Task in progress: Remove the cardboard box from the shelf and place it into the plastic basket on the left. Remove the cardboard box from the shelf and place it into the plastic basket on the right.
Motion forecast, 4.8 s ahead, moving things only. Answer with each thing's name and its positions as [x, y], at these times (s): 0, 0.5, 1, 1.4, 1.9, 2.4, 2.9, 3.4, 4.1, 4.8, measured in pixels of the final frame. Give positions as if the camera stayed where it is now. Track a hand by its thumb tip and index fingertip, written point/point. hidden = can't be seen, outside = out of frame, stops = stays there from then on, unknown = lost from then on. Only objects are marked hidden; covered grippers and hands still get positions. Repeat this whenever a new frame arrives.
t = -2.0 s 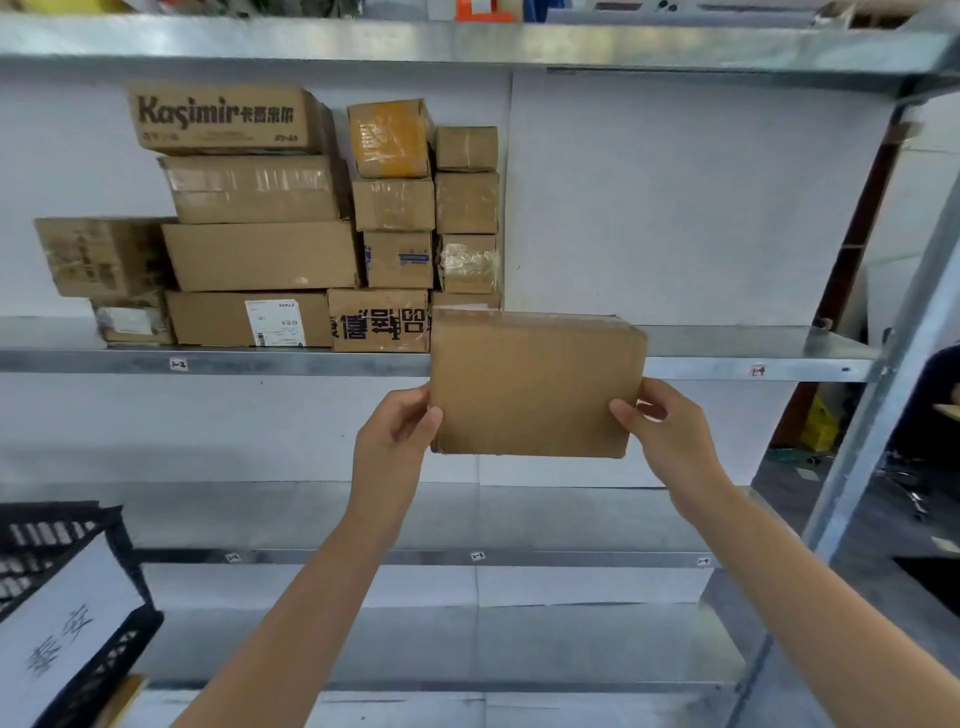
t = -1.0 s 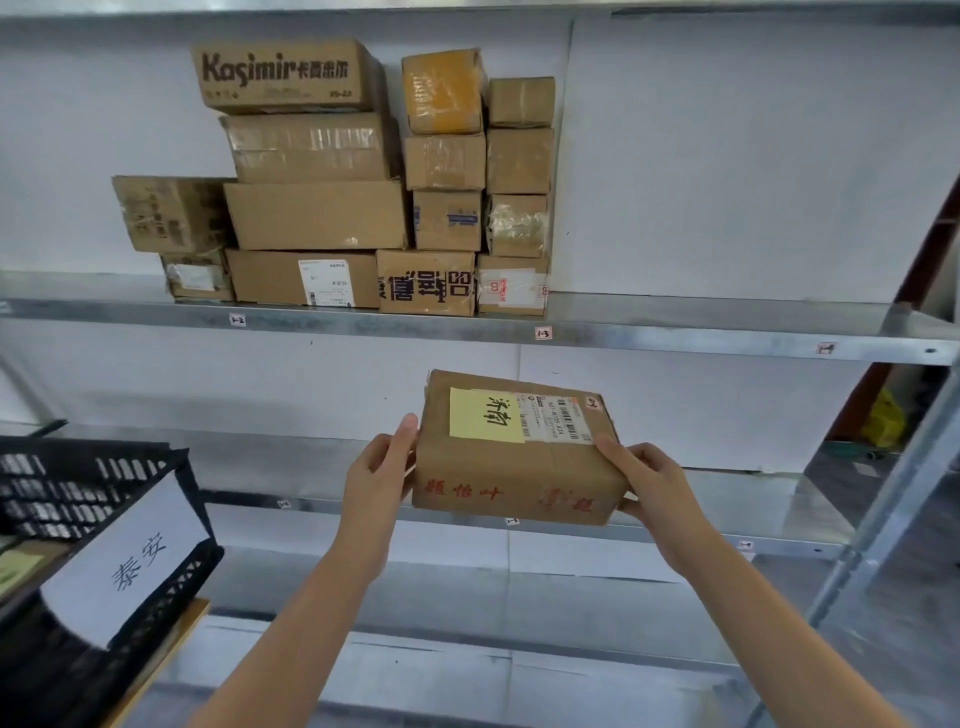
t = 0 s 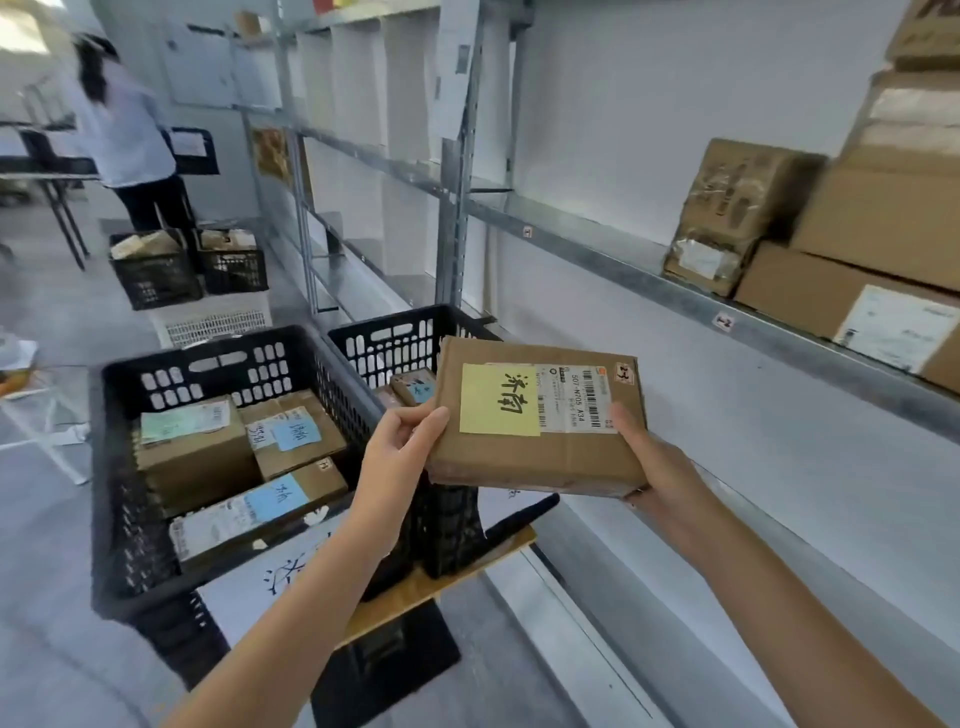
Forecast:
wide cardboard box with red print and yellow note: [537, 417] [286, 389] [257, 496] [244, 540] [249, 552] stops
left hand: [443, 410]/[442, 417] [187, 384]/[192, 374] [148, 395]/[145, 384] [167, 416]/[159, 400] [190, 420]/[186, 398] [260, 377]/[250, 343] [523, 328]/[519, 282] outside outside outside
right hand: [607, 411]/[587, 427] [355, 373]/[363, 394] [300, 467]/[337, 491] [301, 525]/[301, 534] [303, 500]/[326, 502] [328, 368]/[336, 346] [551, 326]/[562, 294] outside outside unknown

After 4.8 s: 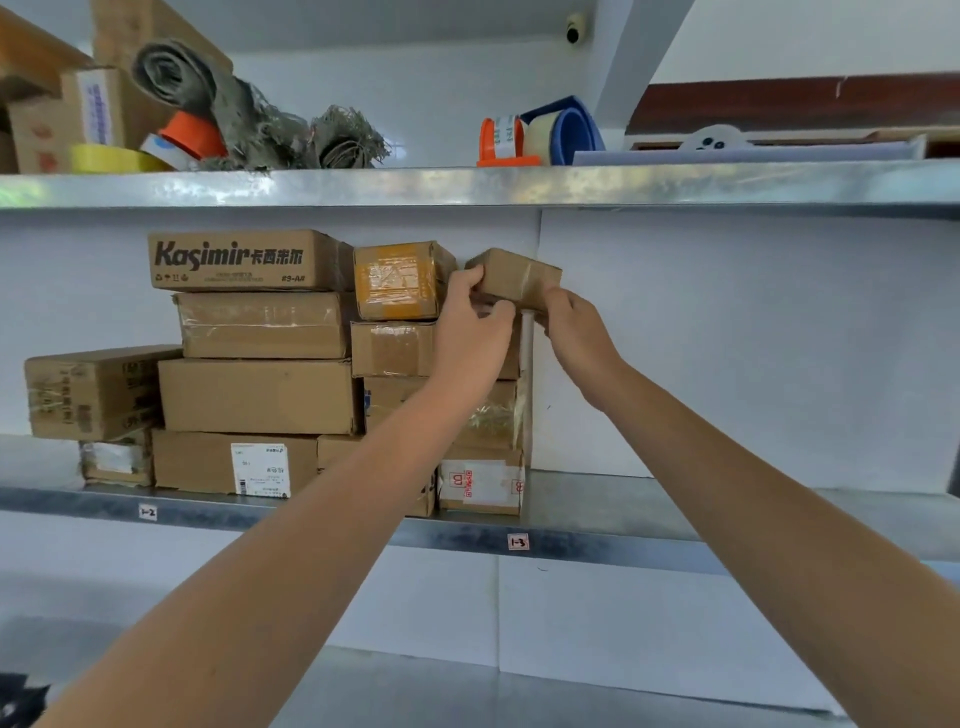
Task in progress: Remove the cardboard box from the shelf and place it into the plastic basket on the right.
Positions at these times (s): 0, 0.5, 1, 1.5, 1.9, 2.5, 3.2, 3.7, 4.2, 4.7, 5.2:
small cardboard box with green note: [514, 281] [523, 414] [451, 582] [357, 646] [309, 681] outside outside outside outside outside outside
left hand: [505, 305]/[493, 270] [509, 418]/[489, 453] [411, 592]/[407, 560] [349, 659]/[327, 625] [274, 697]/[262, 658] outside outside outside outside outside outside
right hand: [549, 282]/[526, 302] [578, 415]/[570, 423] [463, 601]/[487, 564] [396, 636]/[377, 610] [323, 683]/[316, 672] outside outside outside outside outside outside

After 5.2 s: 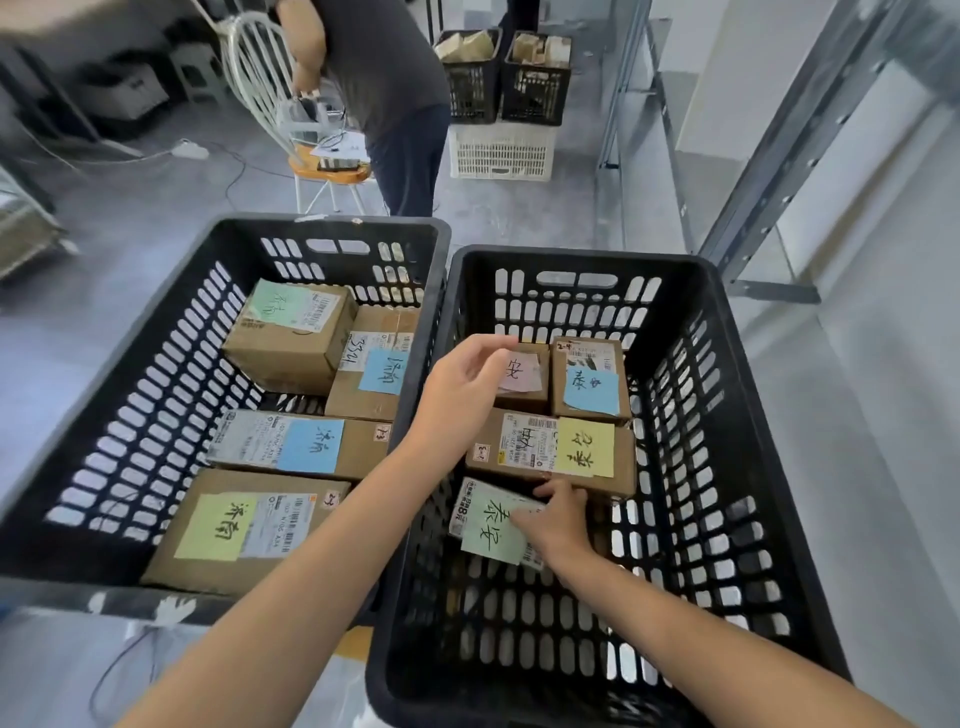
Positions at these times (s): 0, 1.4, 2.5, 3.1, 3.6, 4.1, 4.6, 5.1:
left hand: [503, 352]/[518, 340] outside unknown

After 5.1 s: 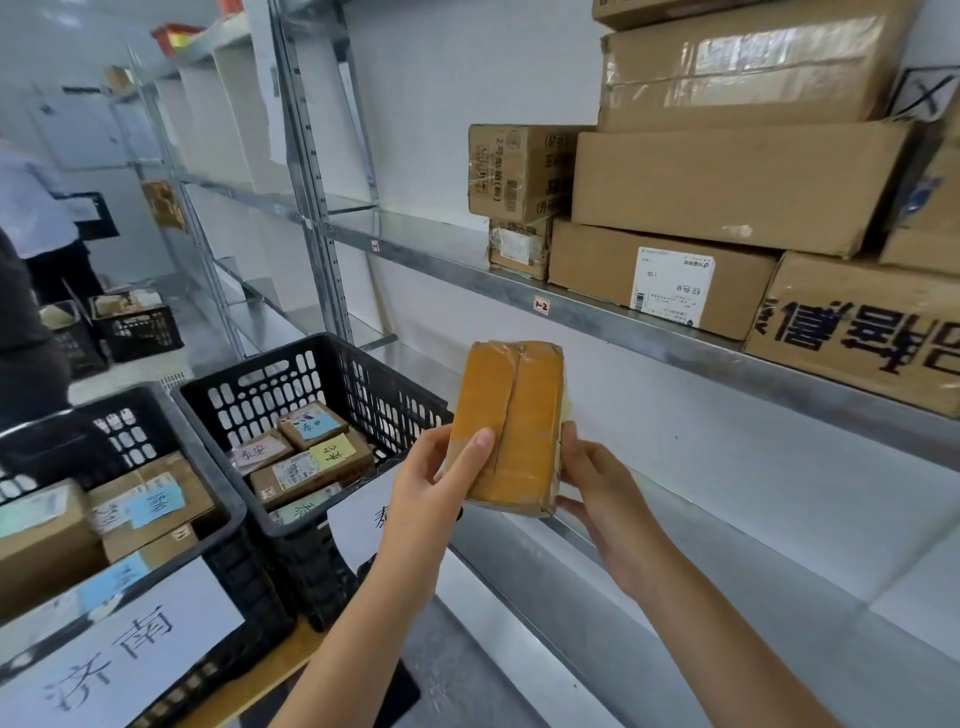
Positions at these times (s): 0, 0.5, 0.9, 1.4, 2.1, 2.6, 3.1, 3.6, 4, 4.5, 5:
orange-taped cardboard box: [510, 426] [526, 413] [433, 399] [322, 372] [353, 457] [360, 465] [356, 472] stops
left hand: [489, 436]/[479, 424] [473, 422]/[456, 396] [388, 410]/[404, 396] [256, 378]/[280, 374] [258, 377]/[274, 372] [263, 381]/[275, 380] [295, 386]/[294, 372] [337, 358]/[329, 330] [405, 373]/[404, 340] [599, 370]/[605, 303] outside
right hand: [563, 428]/[540, 436] [553, 417]/[552, 401] [455, 412]/[464, 399] [342, 379]/[358, 395] [370, 469]/[377, 474] [375, 466]/[378, 478] [356, 391]/[361, 376] [373, 346]/[376, 320] [429, 367]/[441, 328] [636, 356]/[660, 279] outside

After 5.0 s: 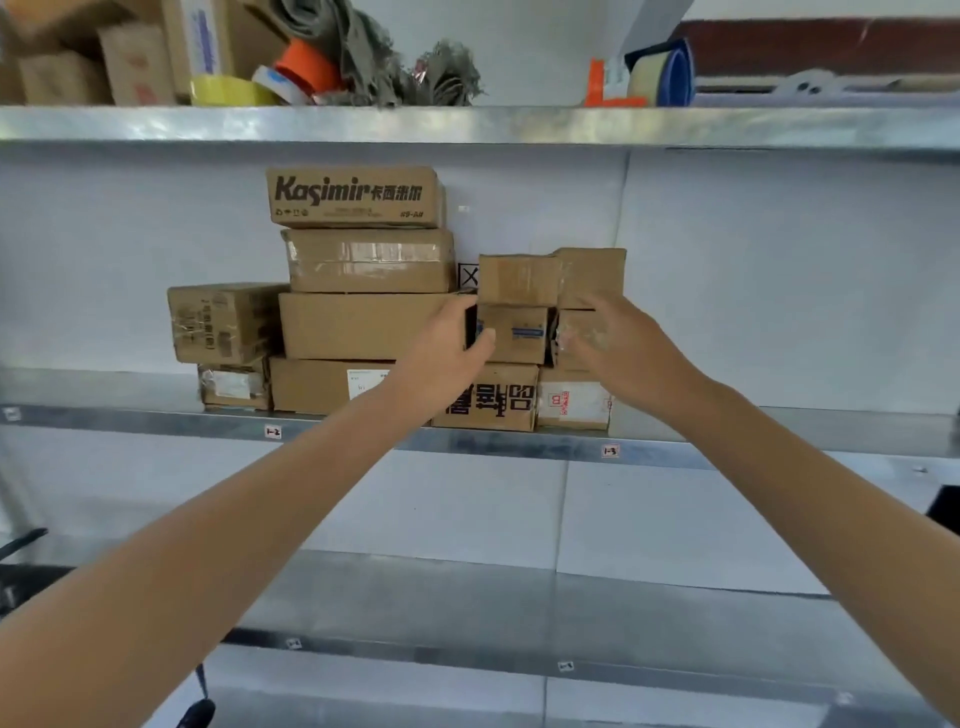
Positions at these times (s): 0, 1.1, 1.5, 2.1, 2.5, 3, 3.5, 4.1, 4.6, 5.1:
oblong cardboard box with yellow note: [518, 279] [504, 267] [453, 398] [420, 456] [436, 472] [435, 466] [343, 530] [35, 562] outside outside
left hand: [493, 326]/[481, 291] [444, 303]/[464, 300] [410, 449]/[407, 467] [383, 499]/[378, 460] [403, 492]/[431, 485] [402, 499]/[413, 480] [300, 555]/[306, 524] outside outside outside
right hand: [563, 330]/[571, 292] [530, 298]/[554, 287] [479, 445]/[497, 412] [443, 491]/[464, 448] [490, 465]/[469, 473] [455, 483]/[455, 472] [360, 531]/[381, 497] [73, 565]/[77, 564] outside outside

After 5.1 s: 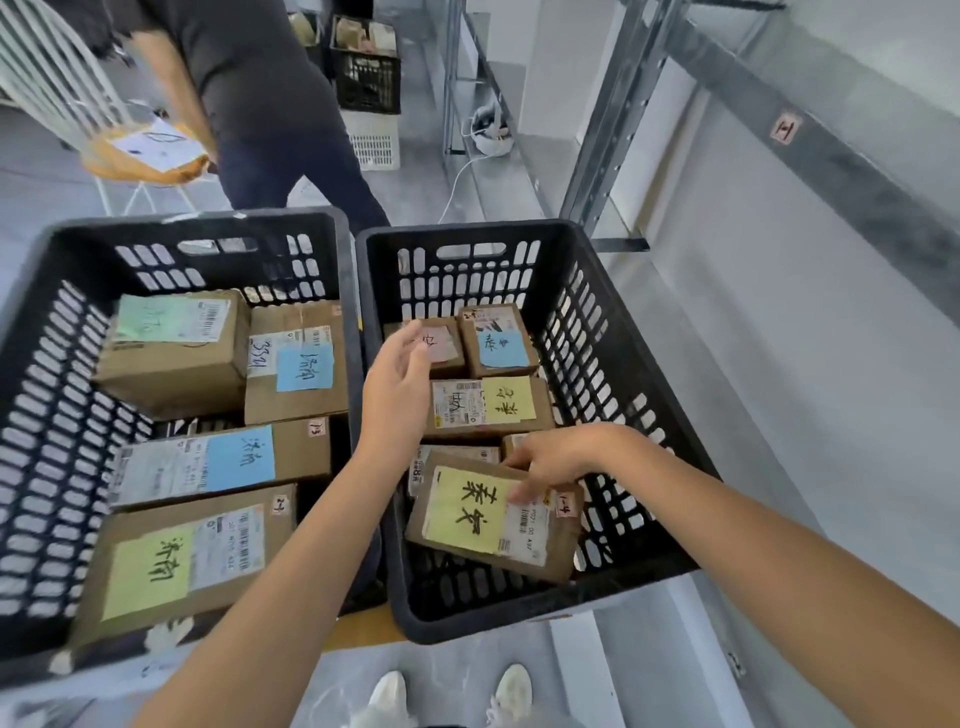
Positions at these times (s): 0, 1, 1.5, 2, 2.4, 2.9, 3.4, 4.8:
oblong cardboard box with yellow note: [497, 513] [482, 552] [481, 543] [479, 551] [480, 555] [480, 555] [480, 555] hidden
left hand: [422, 347]/[419, 320] [424, 348]/[417, 320] [428, 350]/[425, 323] [432, 350]/[431, 327] [446, 359]/[451, 335] [510, 383]/[512, 338] [855, 527]/[875, 422] unknown
right hand: [508, 502]/[500, 479] [476, 529]/[470, 514] [484, 517]/[460, 506] [474, 527]/[463, 512] [492, 473]/[491, 473] [596, 391]/[592, 359] [914, 586]/outside unknown

